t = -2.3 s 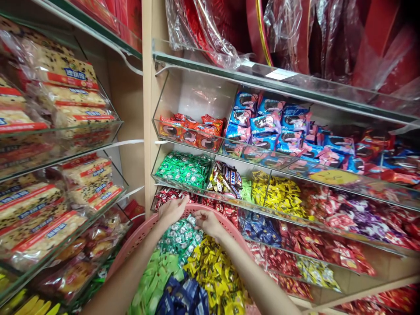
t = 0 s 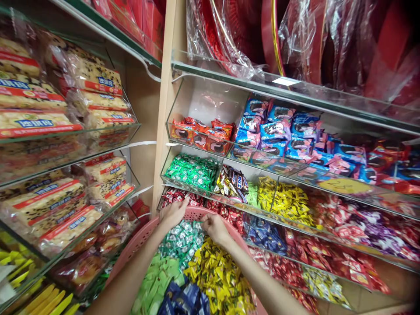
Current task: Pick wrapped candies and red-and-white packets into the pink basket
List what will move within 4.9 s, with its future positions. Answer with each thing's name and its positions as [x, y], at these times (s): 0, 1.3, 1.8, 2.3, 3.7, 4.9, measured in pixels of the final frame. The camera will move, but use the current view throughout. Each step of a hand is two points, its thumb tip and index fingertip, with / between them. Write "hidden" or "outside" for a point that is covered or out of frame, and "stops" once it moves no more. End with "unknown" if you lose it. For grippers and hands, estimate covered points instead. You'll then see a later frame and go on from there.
pink plastic basket: [186, 273] [182, 273] [186, 281] [188, 292] [176, 277] [186, 282]
green-and-white wrapped candy: hidden hidden [201, 208] [195, 229] hidden hidden
left hand: [188, 200]/[184, 210] [179, 201]/[177, 212] [187, 199]/[183, 207] [192, 203]/[187, 213] [181, 202]/[179, 213] [192, 201]/[187, 209]
right hand: [204, 225]/[201, 225] [202, 177]/[199, 173] [200, 209]/[198, 206] [196, 229]/[195, 226] [181, 167]/[179, 166] [209, 222]/[207, 212]

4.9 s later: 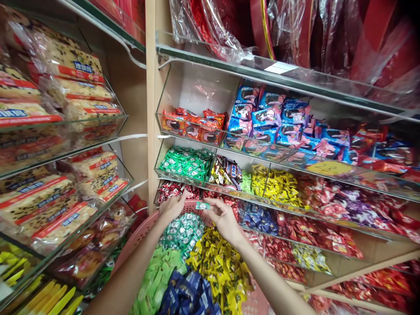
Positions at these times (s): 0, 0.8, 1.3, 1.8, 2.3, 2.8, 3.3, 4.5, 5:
pink plastic basket: [186, 267] [188, 272] [187, 270] [185, 261] [182, 257] [180, 259] [184, 262] [190, 263] [193, 262]
green-and-white wrapped candy: [202, 207] [189, 219] hidden hidden hidden hidden hidden hidden hidden
green-and-white wrapped candy: hidden hidden hidden hidden hidden [172, 163] [186, 174] hidden hidden
left hand: [188, 193]/[183, 201] [185, 194]/[182, 204] [183, 192]/[181, 206] [178, 192]/[177, 203] [178, 193]/[177, 206] [175, 193]/[175, 206] [177, 191]/[176, 203] [185, 190]/[182, 201] [198, 197]/[194, 202]
right hand: [205, 211]/[203, 201] [189, 223]/[186, 215] [183, 217]/[181, 211] [185, 189]/[183, 187] [171, 162]/[175, 160] [172, 163]/[174, 162] [187, 178]/[187, 174] [189, 201]/[189, 201] [197, 195]/[198, 201]

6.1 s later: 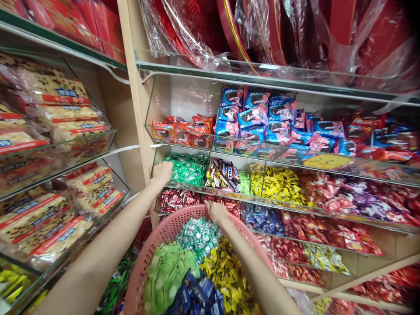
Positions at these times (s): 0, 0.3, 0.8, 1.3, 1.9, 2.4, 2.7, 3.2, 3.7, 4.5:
pink plastic basket: [198, 271] [198, 273] [197, 273] [196, 274] [198, 271] [198, 270] [197, 269] [192, 261] [186, 256] [183, 241]
left hand: [173, 172]/[171, 171] [173, 168]/[171, 170] [179, 166]/[178, 168] [192, 223]/[191, 226] [197, 214]/[196, 218] [197, 208]/[197, 211] [199, 222]/[201, 223] [190, 200]/[188, 209] [186, 203]/[183, 211] [186, 201]/[183, 211]
right hand: [205, 201]/[207, 207] [205, 201]/[207, 208] [205, 201]/[207, 208] [202, 201]/[204, 208] [202, 201]/[205, 208] [202, 201]/[204, 208] [200, 201]/[202, 208] [192, 201]/[195, 208] [186, 200]/[185, 202] unknown

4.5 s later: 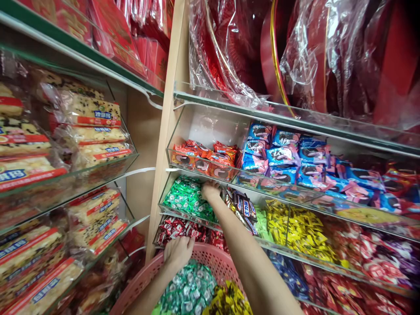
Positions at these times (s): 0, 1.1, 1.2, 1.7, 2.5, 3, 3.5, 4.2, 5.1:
pink plastic basket: [187, 296] [194, 300] [194, 300] [193, 308] outside outside outside outside outside
green-and-white wrapped candy: hidden hidden hidden [201, 196] [216, 268] [213, 264] hidden hidden hidden

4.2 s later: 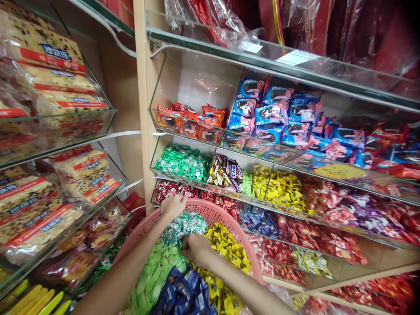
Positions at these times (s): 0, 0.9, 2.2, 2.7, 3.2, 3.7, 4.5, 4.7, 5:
pink plastic basket: [188, 266] [184, 265] [183, 262] [180, 263] [180, 263] [181, 258] stops
green-and-white wrapped candy: hidden hidden hidden [190, 203] [191, 222] hidden hidden hidden hidden
green-and-white wrapped candy: hidden hidden hidden hidden hidden hidden hidden [188, 167] [196, 209]
left hand: [188, 195]/[183, 204] [186, 195]/[182, 204] [182, 195]/[178, 204] [179, 195]/[176, 203] [181, 194]/[177, 203] [180, 194]/[176, 202] [177, 193]/[175, 203] [178, 193]/[174, 202] [180, 192]/[177, 199]
right hand: [186, 251]/[185, 251] [196, 215]/[198, 222] [193, 173]/[194, 173] [198, 209]/[194, 211] [195, 223]/[195, 227] [197, 218]/[191, 216] [195, 170]/[190, 167] [192, 174]/[187, 164] [201, 209]/[201, 200]

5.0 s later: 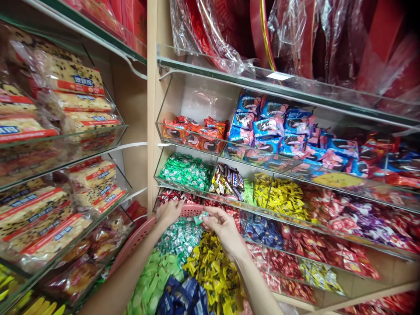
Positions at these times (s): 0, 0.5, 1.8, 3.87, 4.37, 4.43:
green-and-white wrapped candy: [200, 218] [210, 236] [195, 231] hidden hidden hidden
right hand: [205, 218]/[204, 209] [215, 241]/[214, 232] [200, 232]/[196, 230] unknown

